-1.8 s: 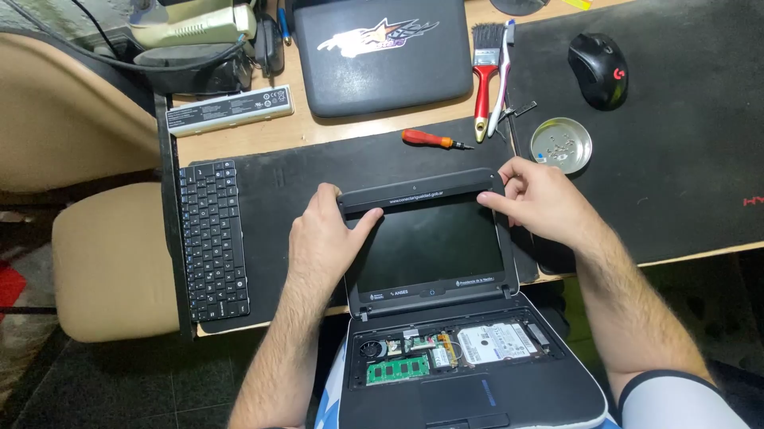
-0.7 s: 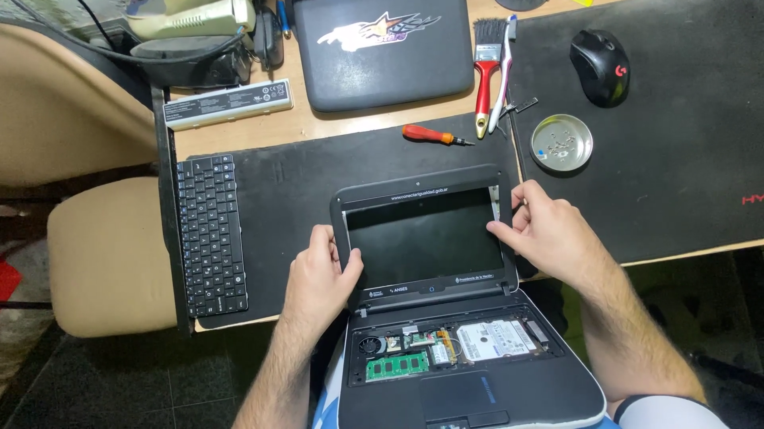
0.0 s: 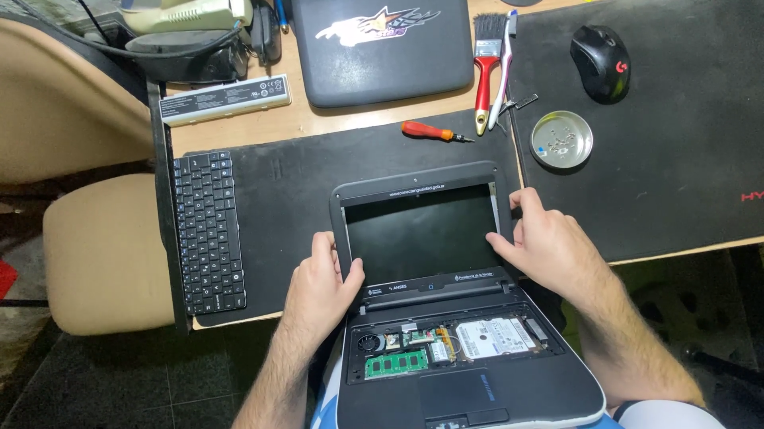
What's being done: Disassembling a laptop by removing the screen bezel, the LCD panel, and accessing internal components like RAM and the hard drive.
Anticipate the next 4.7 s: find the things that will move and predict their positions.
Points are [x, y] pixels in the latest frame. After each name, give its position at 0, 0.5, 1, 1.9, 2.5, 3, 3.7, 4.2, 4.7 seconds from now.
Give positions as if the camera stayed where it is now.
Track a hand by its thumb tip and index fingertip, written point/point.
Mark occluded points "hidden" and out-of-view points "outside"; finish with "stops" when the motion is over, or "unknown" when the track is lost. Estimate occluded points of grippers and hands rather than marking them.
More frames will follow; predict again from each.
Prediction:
black screen bezel: [423, 234] [423, 232] [426, 235] [414, 194] [364, 144] [367, 165] [356, 183] [297, 218] [255, 221]
left hand: [352, 265]/[340, 250] [357, 272]/[341, 247] [357, 276]/[336, 234] [329, 253]/[334, 244] [277, 261]/[263, 246] [246, 259]/[185, 243] [251, 255]/[193, 235] [376, 274]/[335, 235] [337, 263]/[305, 250]
right hand: [498, 238]/[511, 205] [501, 249]/[516, 211] [503, 245]/[516, 211] [513, 199]/[514, 178] [427, 165]/[419, 156] [424, 175]/[416, 167] [417, 178]/[408, 167] [354, 197]/[338, 166] [359, 206]/[339, 167]

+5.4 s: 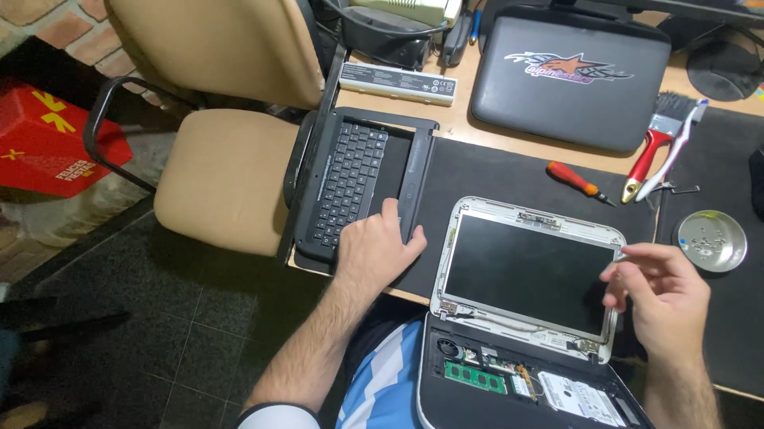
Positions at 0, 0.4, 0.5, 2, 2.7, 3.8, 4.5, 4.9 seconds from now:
black screen bezel: [364, 191] [363, 190] [363, 191] [369, 190] [363, 183] [376, 175] stops
red and orange screwdriver: [578, 181] [578, 181] [578, 181] [578, 181] [578, 181] [578, 181] [575, 177] [691, 220]
black laptop keyboard: [345, 191] [345, 191] [345, 191] [360, 182] [353, 178] [365, 172] stops
left hand: [419, 228]/[393, 211] [416, 229]/[391, 200] [417, 228]/[393, 193] [376, 256]/[377, 219] [330, 254]/[348, 235] [454, 266]/[468, 254] [478, 268]/[493, 244] [477, 264]/[489, 250]
right hand: [620, 263]/[623, 254] [629, 267]/[632, 263] [625, 267]/[630, 260] [609, 271]/[610, 267] [614, 270]/[613, 265] [638, 265]/[635, 258] [576, 188]/[584, 173] [667, 225]/[746, 197]

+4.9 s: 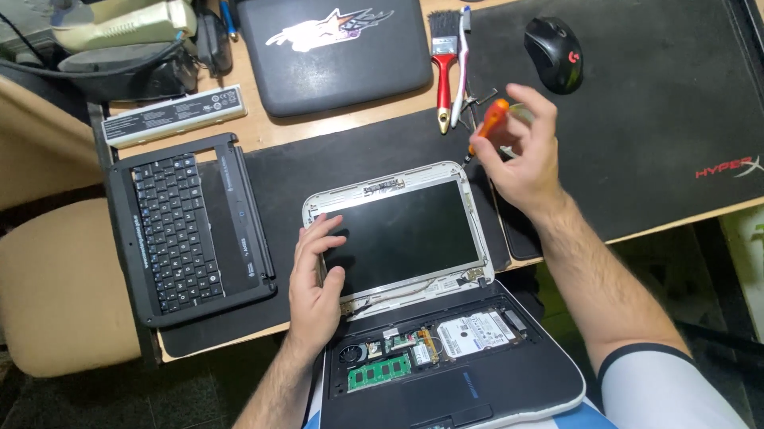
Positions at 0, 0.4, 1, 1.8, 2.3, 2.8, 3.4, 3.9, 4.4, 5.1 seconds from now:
red and orange screwdriver: [487, 126] [502, 150] [495, 157] [494, 160] [492, 161] [485, 162] [484, 155] [486, 158] [485, 160] [484, 154]
left hand: [340, 260]/[347, 239] [339, 261]/[347, 246] [322, 263]/[319, 256] stops
right hand: [475, 138]/[514, 86] [487, 155]/[521, 126] [478, 163]/[514, 143] [478, 157]/[508, 141] [473, 157]/[503, 141] [476, 164]/[493, 146] [499, 146]/[485, 130] [503, 136]/[478, 136] [494, 144]/[489, 139] [501, 142]/[481, 116]

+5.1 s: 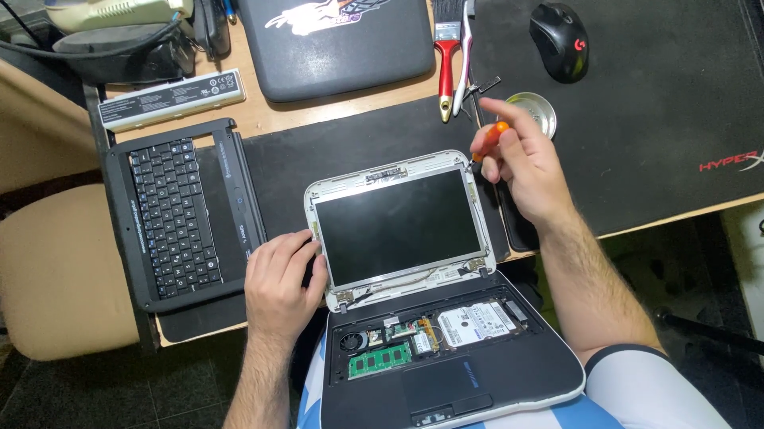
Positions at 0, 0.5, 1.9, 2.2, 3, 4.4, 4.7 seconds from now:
red and orange screwdriver: [488, 142] [512, 134] [491, 142] [490, 156] [493, 140] [591, 102] [428, 148]
right hand: [506, 129]/[486, 103] [524, 127]/[515, 108] [501, 142]/[489, 110] [487, 159]/[498, 134] [506, 138]/[487, 113] [567, 101]/[567, 105] [411, 166]/[412, 148]

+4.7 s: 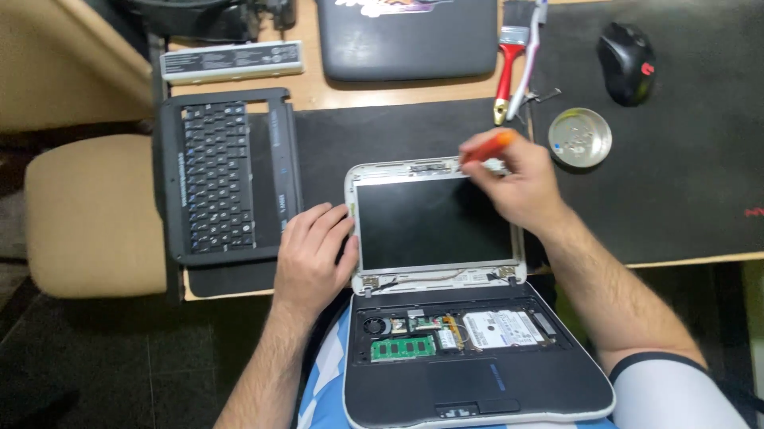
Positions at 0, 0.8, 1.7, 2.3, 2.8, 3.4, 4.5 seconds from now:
red and orange screwdriver: [483, 149] [347, 154] [346, 167] stops
left hand: [356, 232]/[354, 219] [368, 241]/[351, 211] [370, 245]/[356, 213] stops
right hand: [462, 164]/[466, 147] [342, 173]/[337, 125] [346, 168]/[320, 160] [332, 170]/[338, 154] [339, 153]/[329, 160] [331, 184]/[334, 159] [336, 176]/[318, 159]

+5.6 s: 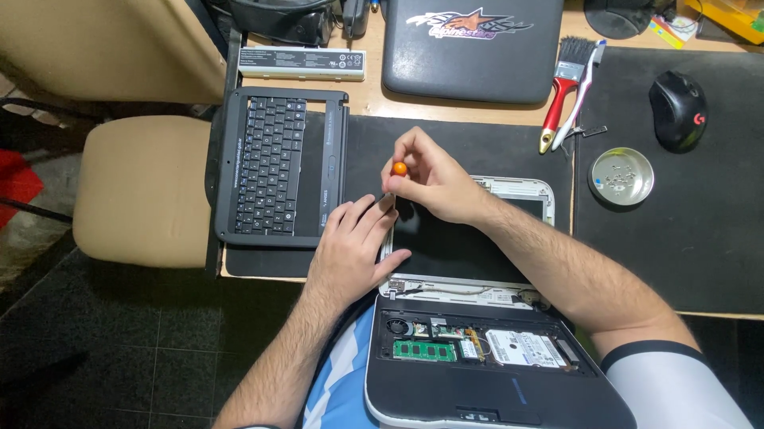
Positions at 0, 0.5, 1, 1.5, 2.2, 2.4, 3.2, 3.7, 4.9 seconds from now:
red and orange screwdriver: [398, 175] [396, 163] [446, 178] [715, 173] [630, 235] [611, 256] [599, 277] [599, 279] [590, 290]
right hand: [385, 183]/[387, 161] [410, 148]/[382, 143] [458, 160]/[445, 155] [673, 161]/[672, 167] [594, 231]/[634, 215] [579, 263]/[648, 231] [568, 277]/[627, 256] [568, 280]/[626, 259] [608, 293]/[600, 282]

